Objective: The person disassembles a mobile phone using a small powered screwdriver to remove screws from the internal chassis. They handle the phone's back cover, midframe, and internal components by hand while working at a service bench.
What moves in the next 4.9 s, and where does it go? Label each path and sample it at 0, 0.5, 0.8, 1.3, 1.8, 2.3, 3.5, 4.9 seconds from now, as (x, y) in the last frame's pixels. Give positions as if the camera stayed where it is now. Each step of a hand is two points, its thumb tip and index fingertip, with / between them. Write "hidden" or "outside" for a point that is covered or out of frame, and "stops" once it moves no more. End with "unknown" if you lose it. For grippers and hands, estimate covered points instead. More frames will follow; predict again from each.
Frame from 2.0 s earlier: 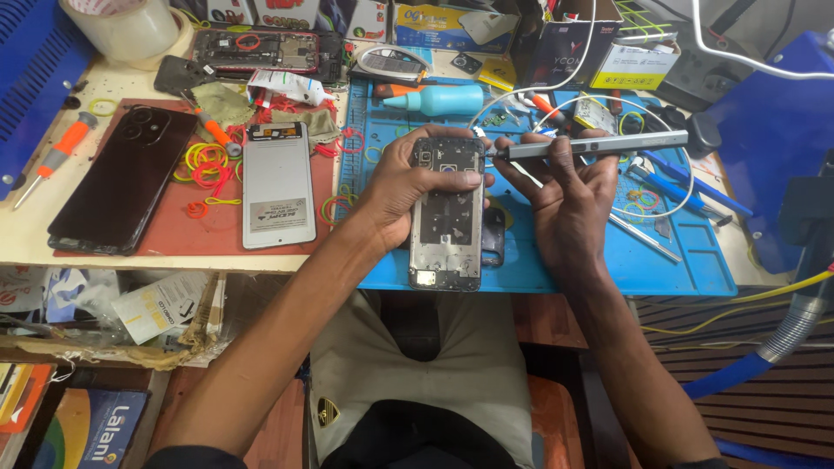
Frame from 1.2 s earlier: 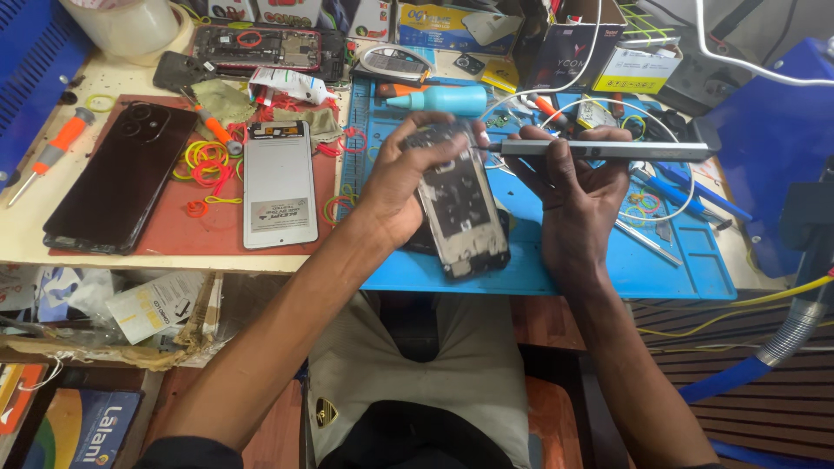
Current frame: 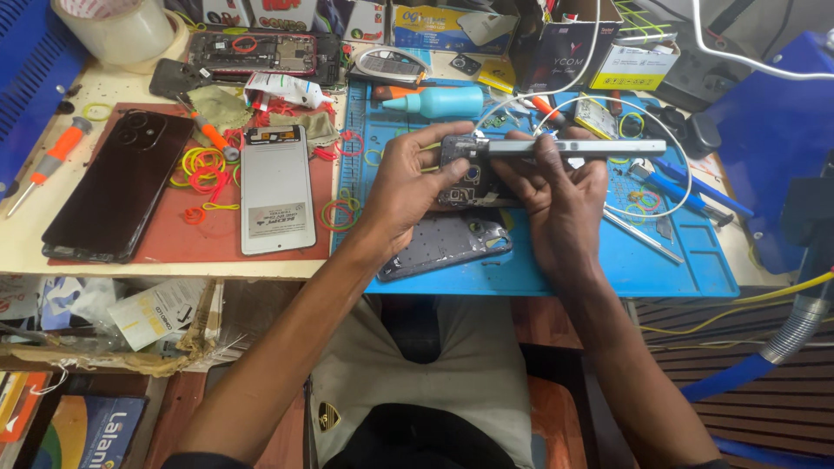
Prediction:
left hand: (469, 166)/(475, 126) (454, 160)/(471, 128) (454, 160)/(474, 133) (451, 162)/(472, 143) (449, 151)/(473, 141) (439, 161)/(472, 140) (446, 151)/(472, 137) (438, 156)/(471, 130)
right hand: (547, 141)/(557, 130) (534, 143)/(551, 133) (529, 143)/(548, 132) (522, 142)/(540, 130) stops

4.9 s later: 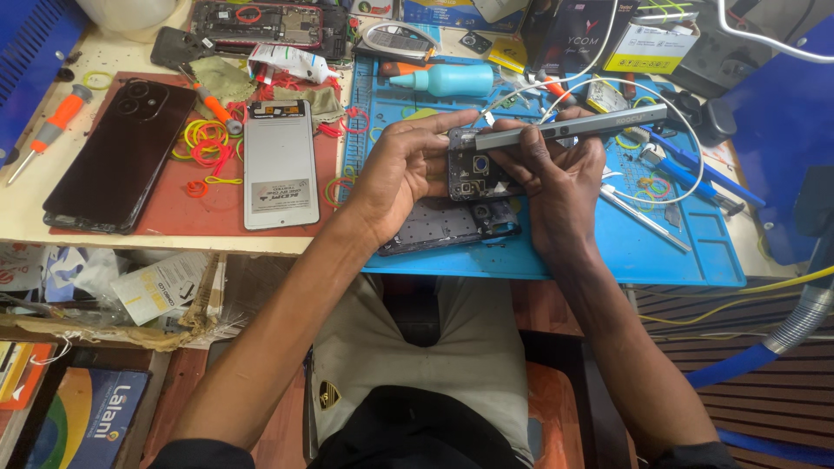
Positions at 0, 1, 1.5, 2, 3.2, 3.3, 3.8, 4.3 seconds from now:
left hand: (443, 138)/(477, 112) (474, 191)/(463, 116) (477, 200)/(473, 115) (474, 197)/(480, 117) (475, 191)/(489, 112) (474, 192)/(489, 112) (460, 184)/(482, 113) (457, 168)/(478, 110)

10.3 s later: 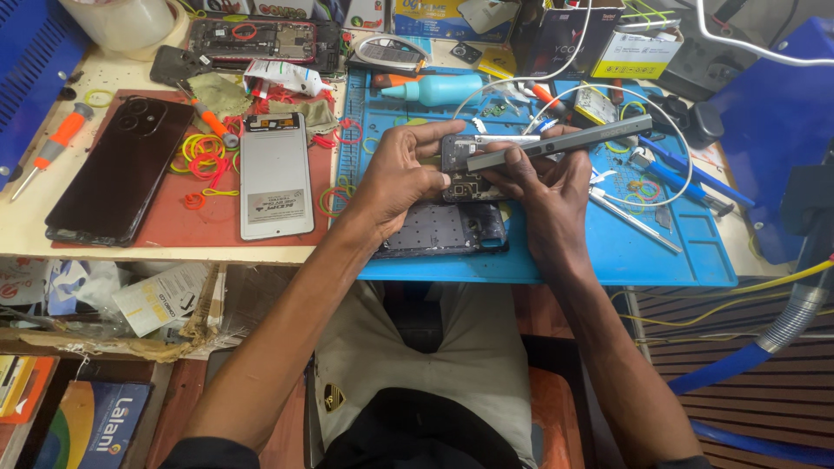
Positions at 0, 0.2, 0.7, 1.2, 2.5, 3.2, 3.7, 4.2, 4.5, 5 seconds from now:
left hand: (445, 185)/(465, 124) (446, 184)/(467, 124) (445, 184)/(466, 125) (461, 204)/(465, 116) (462, 203)/(473, 116) stops

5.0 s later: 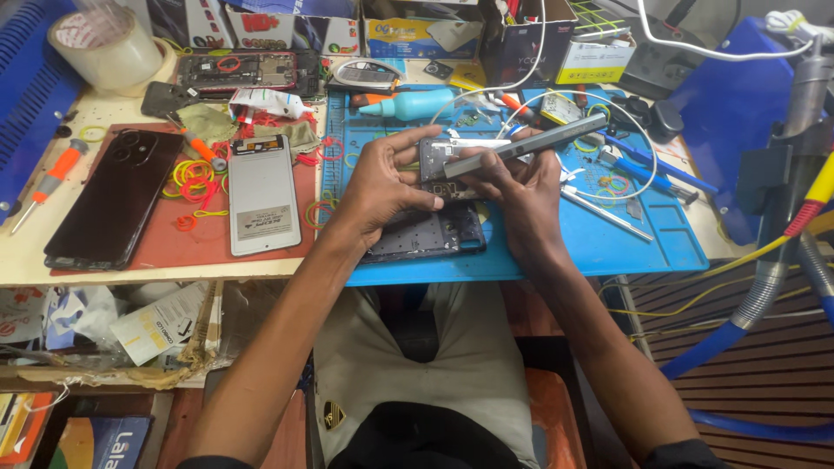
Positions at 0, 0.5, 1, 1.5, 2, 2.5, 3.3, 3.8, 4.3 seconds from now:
opened phone chassis: (460, 171) (460, 169) (461, 164) (460, 167) (459, 166) (457, 165) (456, 166) (456, 166) (461, 152)
left hand: (441, 204)/(443, 127) (438, 206)/(441, 121) (441, 206)/(442, 110) (442, 209)/(441, 116) (442, 208)/(440, 116) (440, 208)/(440, 116) (437, 210)/(439, 116) (437, 209)/(438, 116) (453, 200)/(444, 96)
right hand: (487, 151)/(508, 135) (488, 153)/(509, 141) (494, 152)/(505, 142) (491, 153)/(506, 145) (487, 154)/(503, 141) (486, 155)/(505, 143) (486, 156)/(504, 143) (487, 156)/(504, 143) (502, 143)/(501, 117)

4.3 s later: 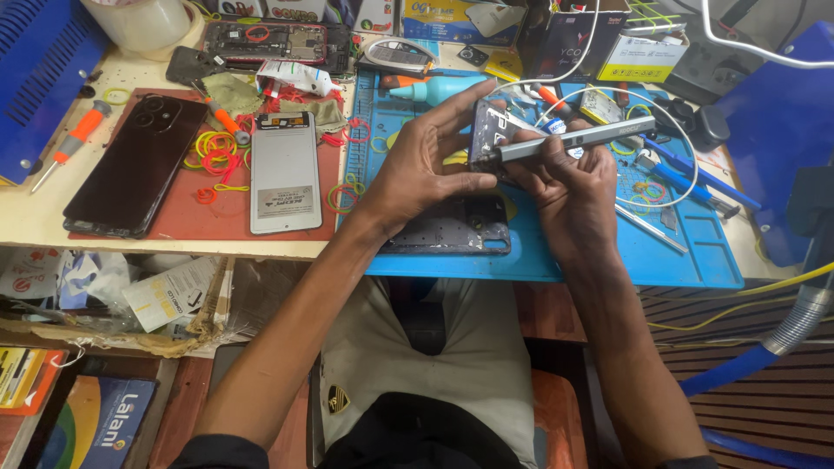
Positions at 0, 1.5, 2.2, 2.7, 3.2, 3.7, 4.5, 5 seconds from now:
opened phone chassis: (504, 143) (500, 178) (500, 181) stops
gray electric screwdriver: (573, 139) (583, 116) (592, 115) (587, 117) (581, 118) stops
left hand: (492, 194)/(493, 82) (487, 155)/(500, 121) (484, 148)/(492, 113) (479, 145)/(492, 115) (477, 146)/(489, 112) (477, 146)/(489, 113) (478, 146)/(489, 115) (490, 164)/(492, 113)
right hand: (551, 137)/(549, 110) (551, 107)/(560, 101) (552, 112)/(573, 98) (546, 114)/(565, 103) (544, 115)/(562, 107) (542, 118)/(563, 107) (540, 120)/(557, 114) (543, 121)/(562, 109)

